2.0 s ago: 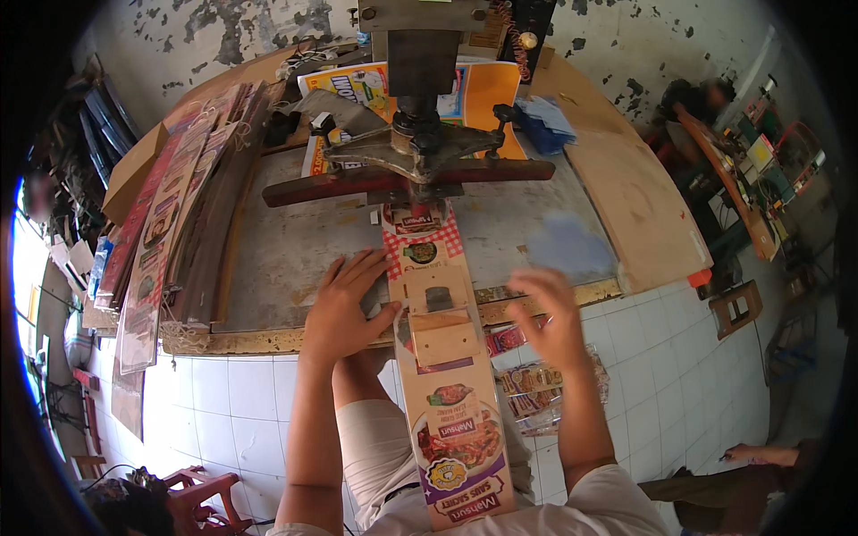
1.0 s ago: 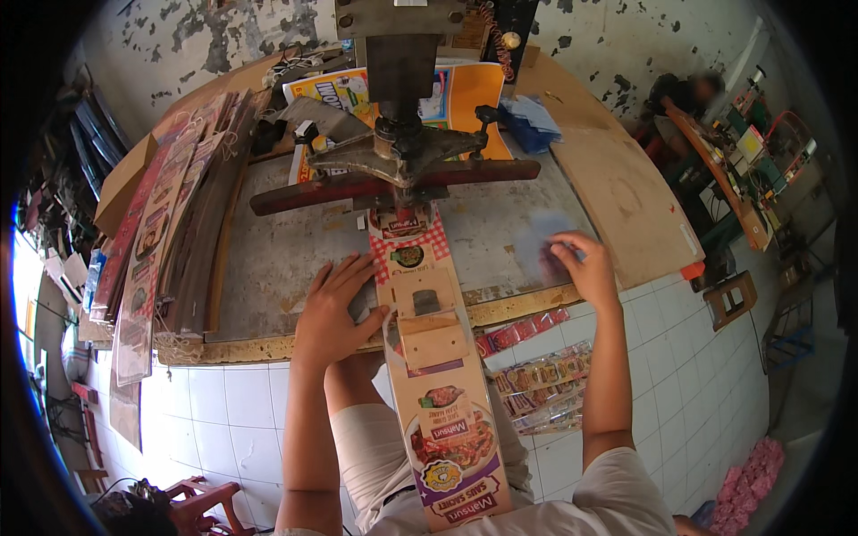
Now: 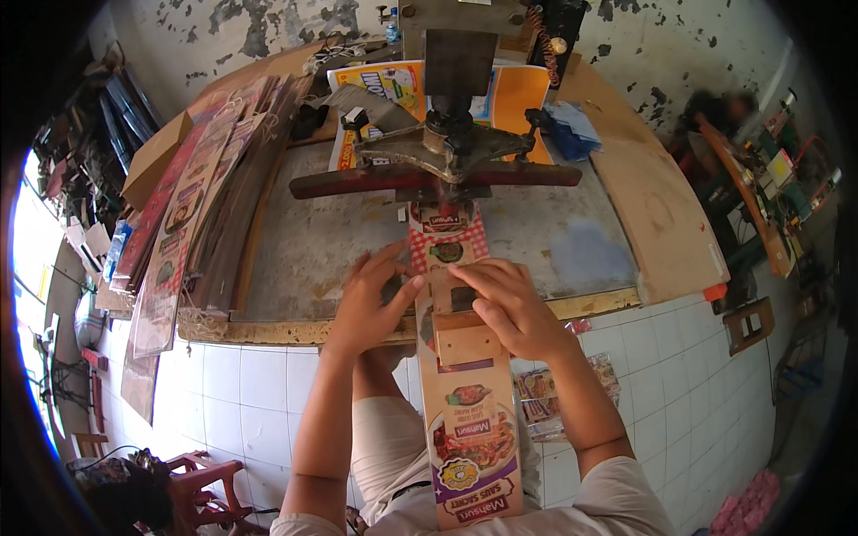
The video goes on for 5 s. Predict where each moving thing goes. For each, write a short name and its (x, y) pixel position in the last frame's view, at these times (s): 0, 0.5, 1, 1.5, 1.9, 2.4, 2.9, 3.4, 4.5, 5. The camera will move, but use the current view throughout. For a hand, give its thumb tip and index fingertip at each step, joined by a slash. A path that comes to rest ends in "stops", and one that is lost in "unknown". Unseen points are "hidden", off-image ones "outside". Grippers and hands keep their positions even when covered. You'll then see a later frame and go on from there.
small wooden jig with dark patch: (464, 319) (464, 319) (464, 319) (464, 319) (464, 319) (464, 319) (464, 319) (464, 319) (462, 319) (489, 293)
small clear plastic piece: (445, 279) (447, 281) (446, 278) (448, 282) (457, 289) (460, 299) (459, 299) (461, 299) hidden hidden
left hand: (418, 284)/(411, 276) (413, 286)/(402, 285) (405, 284)/(396, 283) (401, 295)/(391, 290) (432, 331)/(436, 298) (432, 318)/(433, 304) (431, 317)/(432, 305) (431, 319)/(434, 305) (400, 328)/(398, 305) (426, 326)/(421, 294)
right hand: (475, 306)/(457, 269) (492, 292)/(478, 261) (494, 294)/(475, 264) (488, 306)/(484, 258) (487, 309)/(482, 264) (487, 314)/(493, 284) (485, 314)/(493, 289) (485, 313)/(496, 291) (467, 367)/(472, 337) (491, 352)/(496, 322)

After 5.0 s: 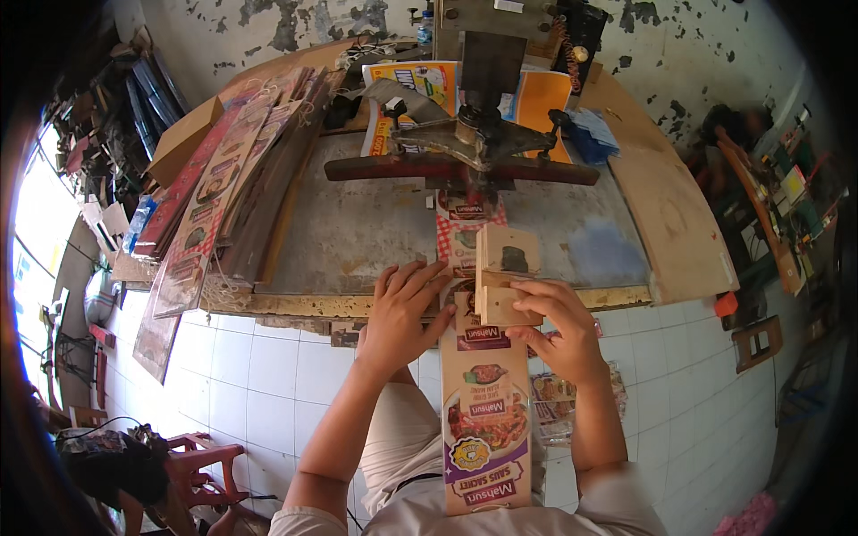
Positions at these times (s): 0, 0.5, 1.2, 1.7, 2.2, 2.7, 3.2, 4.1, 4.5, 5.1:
small wooden jig with dark patch: (509, 277) (484, 279) (474, 218) (473, 220) (473, 223) (464, 220) (470, 223) stops
left hand: (446, 308)/(444, 277) (443, 308)/(443, 275) (443, 308)/(443, 276) (442, 310)/(442, 277) (443, 311)/(443, 277) (420, 235)/(422, 222) (421, 228)/(434, 209) stops
right hand: (508, 335)/(515, 304) (491, 329)/(495, 300) (472, 246)/(478, 225) (480, 244)/(481, 224) (478, 245)/(479, 225) (509, 217)/(508, 205) (506, 224)/(500, 211) stops

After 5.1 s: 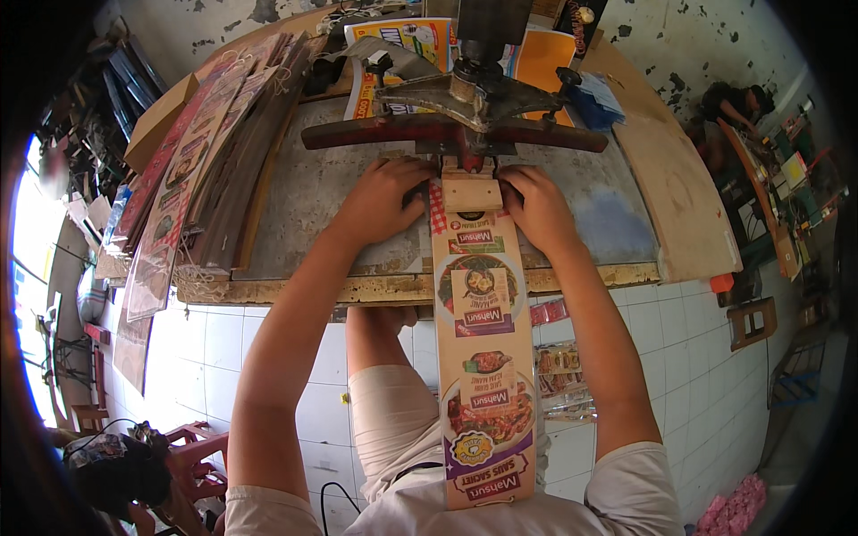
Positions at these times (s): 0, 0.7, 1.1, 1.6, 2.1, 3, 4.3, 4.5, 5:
left hand: (415, 200)/(431, 172) (419, 199)/(424, 164) (420, 200)/(424, 162) (419, 199)/(428, 164) (415, 200)/(427, 164) (406, 199)/(420, 164) (408, 199)/(421, 163) (407, 200)/(422, 164) (442, 260)/(440, 208)
right hand: (509, 191)/(502, 178) (509, 191)/(502, 178) (509, 191)/(502, 178) (509, 191)/(502, 176) (506, 189)/(501, 178) (496, 190)/(495, 166) (493, 188)/(492, 166) (499, 187)/(498, 169) (488, 223)/(494, 193)

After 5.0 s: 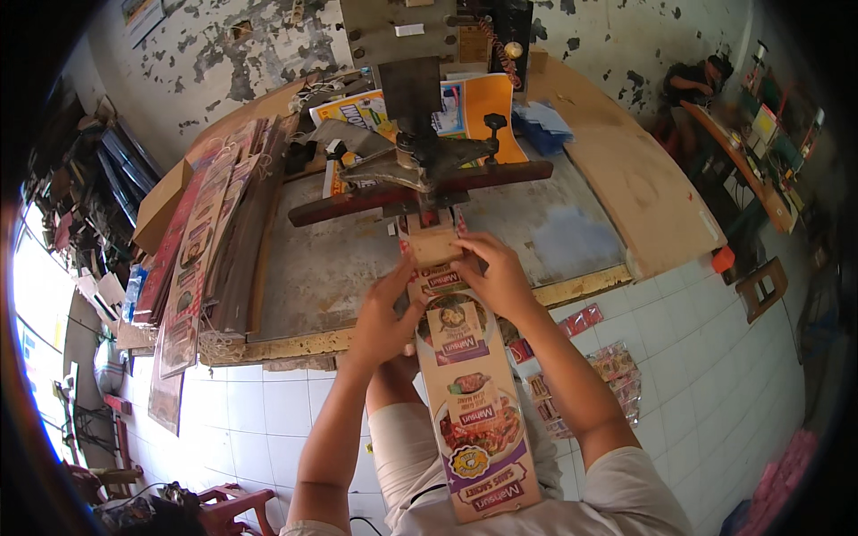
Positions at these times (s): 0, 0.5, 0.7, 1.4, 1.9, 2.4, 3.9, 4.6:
small wooden jig with dark patch: (434, 243) (521, 269) (609, 220) (632, 221) stops
left hand: (420, 305)/(412, 261) (389, 360)/(384, 332) (391, 355)/(377, 333) stops
right hand: (455, 266)/(456, 239) (533, 316)/(546, 277) (610, 241)/(626, 226) (510, 327)/(508, 300) stops

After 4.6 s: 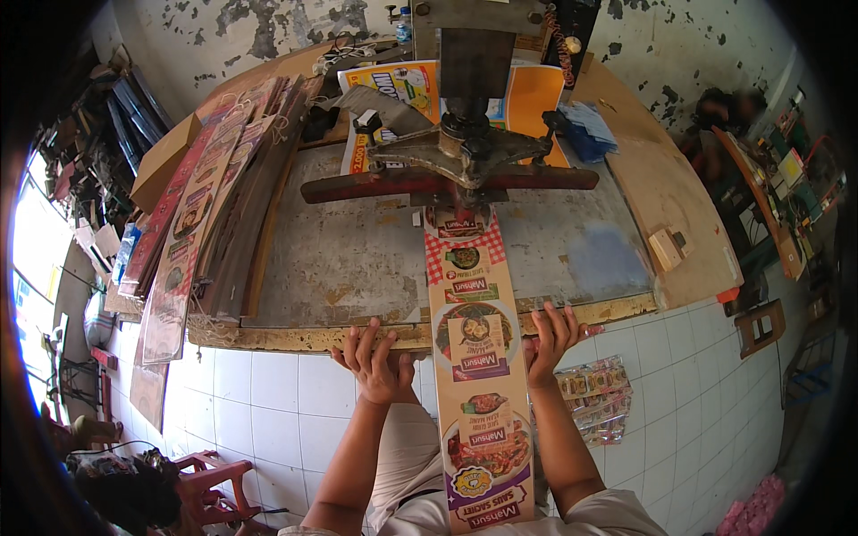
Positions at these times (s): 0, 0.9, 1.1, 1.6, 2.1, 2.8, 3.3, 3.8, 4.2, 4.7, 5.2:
long printed Mahsuri display strip: (480, 374) (480, 374) (480, 374) (480, 374) (487, 350) (473, 319) stops
right hand: (528, 342)/(533, 313) (530, 340)/(537, 311) (529, 338)/(538, 310) (552, 386)/(534, 353) (518, 385)/(534, 336) (531, 327)/(544, 292) (502, 290)/(502, 258) stops

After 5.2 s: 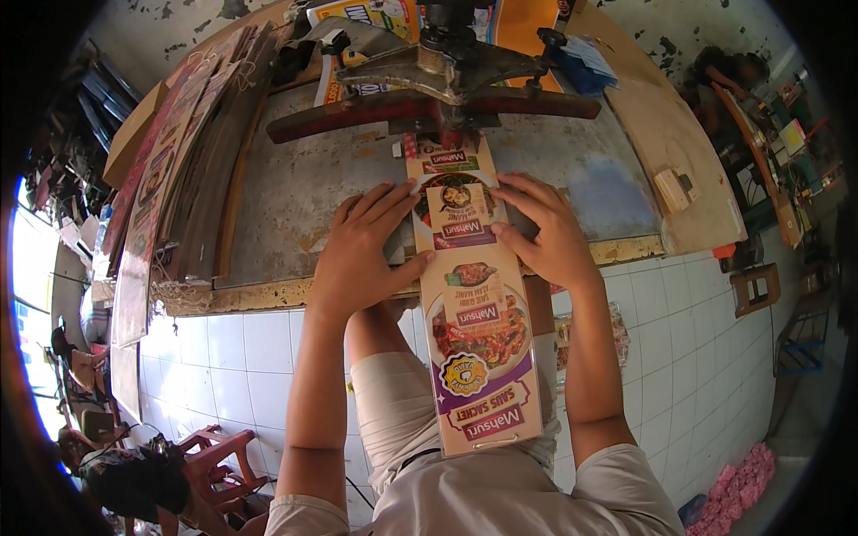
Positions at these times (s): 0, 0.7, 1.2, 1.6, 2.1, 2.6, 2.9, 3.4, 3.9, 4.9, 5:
small wooden jig with dark patch: (673, 189) (673, 189) (673, 189) (673, 189) (669, 185) (626, 183) (486, 259) stops
right hand: (496, 229)/(498, 192) (494, 229)/(497, 192) (494, 230)/(497, 193) (494, 229)/(498, 194) (663, 192)/(674, 175) (627, 220)/(631, 198) (495, 321)/(485, 295) (597, 221)/(608, 196) (594, 221)/(605, 203) (596, 215)/(605, 205) (598, 213)/(606, 205)

